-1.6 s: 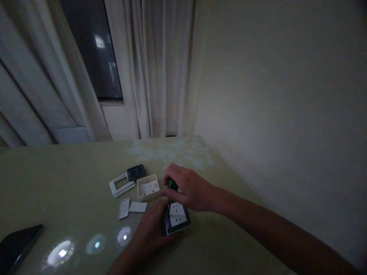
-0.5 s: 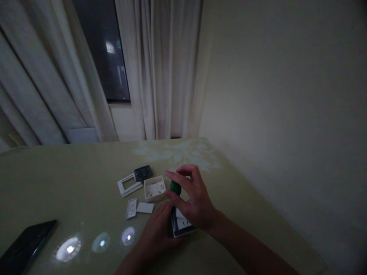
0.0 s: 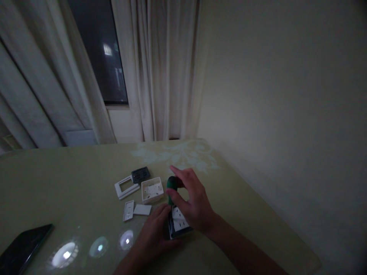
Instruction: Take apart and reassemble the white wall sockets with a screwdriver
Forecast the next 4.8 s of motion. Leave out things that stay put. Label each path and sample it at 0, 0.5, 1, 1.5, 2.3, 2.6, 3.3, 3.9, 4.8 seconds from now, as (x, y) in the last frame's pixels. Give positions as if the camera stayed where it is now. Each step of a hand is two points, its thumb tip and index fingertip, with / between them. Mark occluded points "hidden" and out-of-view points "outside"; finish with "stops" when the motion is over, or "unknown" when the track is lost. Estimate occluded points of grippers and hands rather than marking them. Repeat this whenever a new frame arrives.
green-handled screwdriver: (171, 195) (174, 192) (178, 190) (205, 201) (200, 201) (200, 198) (194, 218) (191, 219) (206, 186)
white socket panel with dark rim: (179, 220) (178, 222) (176, 219) (174, 223) (173, 228) (175, 228) (171, 226) (171, 224) (171, 220)
white socket back box: (180, 233) (179, 235) (178, 230) (183, 233) (184, 234) (184, 235) (181, 219) (183, 223) (181, 228)
left hand: (177, 240)/(177, 208) (176, 237)/(179, 207) (169, 237)/(173, 205) (171, 241)/(168, 209) (168, 248)/(170, 211) (169, 244)/(175, 211) (170, 243)/(168, 210) (170, 241)/(167, 209) (168, 234)/(168, 206)
right hand: (170, 190)/(168, 171) (171, 193)/(167, 175) (178, 184)/(179, 166) (197, 179)/(196, 184) (192, 191)/(186, 184) (190, 200)/(186, 184) (187, 256)/(175, 201) (183, 252)/(173, 208) (210, 180)/(206, 171)

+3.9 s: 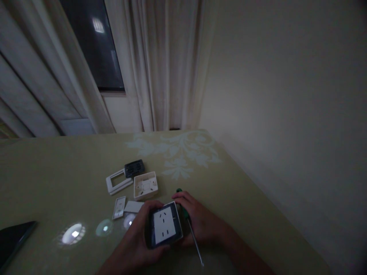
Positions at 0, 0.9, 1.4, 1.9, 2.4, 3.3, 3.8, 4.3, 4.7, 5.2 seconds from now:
green-handled screwdriver: (188, 218) (206, 184) (179, 165) (170, 172) (167, 183) (170, 187) (169, 181) (171, 184) (158, 195) (157, 195)
white socket panel with dark rim: (165, 225) (165, 219) (161, 212) (154, 209) (156, 211) (160, 214) (161, 214) (161, 215) (163, 215) (163, 217)
white socket back box: (178, 224) (176, 228) (173, 218) (168, 211) (169, 213) (172, 218) (172, 218) (173, 220) (172, 223) (172, 226)
left hand: (163, 243)/(161, 207) (162, 234)/(162, 204) (159, 224)/(157, 198) (155, 218)/(148, 194) (156, 220)/(150, 197) (160, 226)/(157, 200) (160, 226)/(157, 200) (161, 227)/(158, 201) (162, 225)/(157, 197) (166, 228)/(158, 201)
right hand: (177, 256)/(167, 206) (210, 178)/(206, 167) (181, 166)/(178, 141) (169, 179)/(176, 141) (162, 190)/(160, 162) (171, 185)/(155, 167) (162, 182)/(159, 160) (163, 181)/(156, 169) (153, 191)/(146, 170) (153, 195)/(143, 172)

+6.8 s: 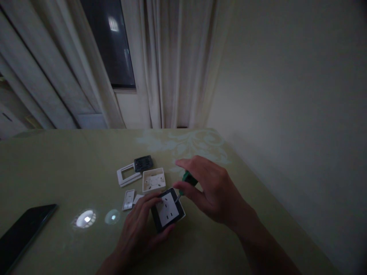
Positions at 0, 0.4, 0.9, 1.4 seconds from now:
right hand: (178, 180)/(173, 169) (183, 186)/(170, 172) (178, 176)/(178, 173) (179, 173)/(177, 167)

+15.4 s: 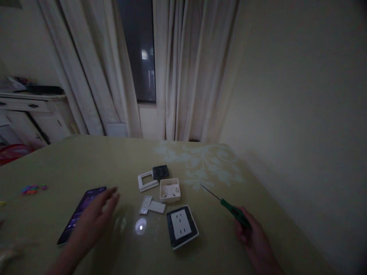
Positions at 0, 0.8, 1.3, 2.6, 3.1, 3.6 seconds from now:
white socket panel with dark rim: (181, 225) (189, 224) (190, 231) (147, 188) (151, 191) (174, 201)
left hand: (120, 198)/(118, 193) (184, 241)/(190, 218) (190, 254)/(194, 220) (154, 189)/(148, 179) (158, 190)/(156, 178) (180, 202)/(181, 194)
right hand: (239, 207)/(236, 212) (245, 208)/(241, 210) (247, 209)/(241, 205) (247, 207)/(242, 208) (249, 208)/(239, 208) (250, 208)/(240, 209)

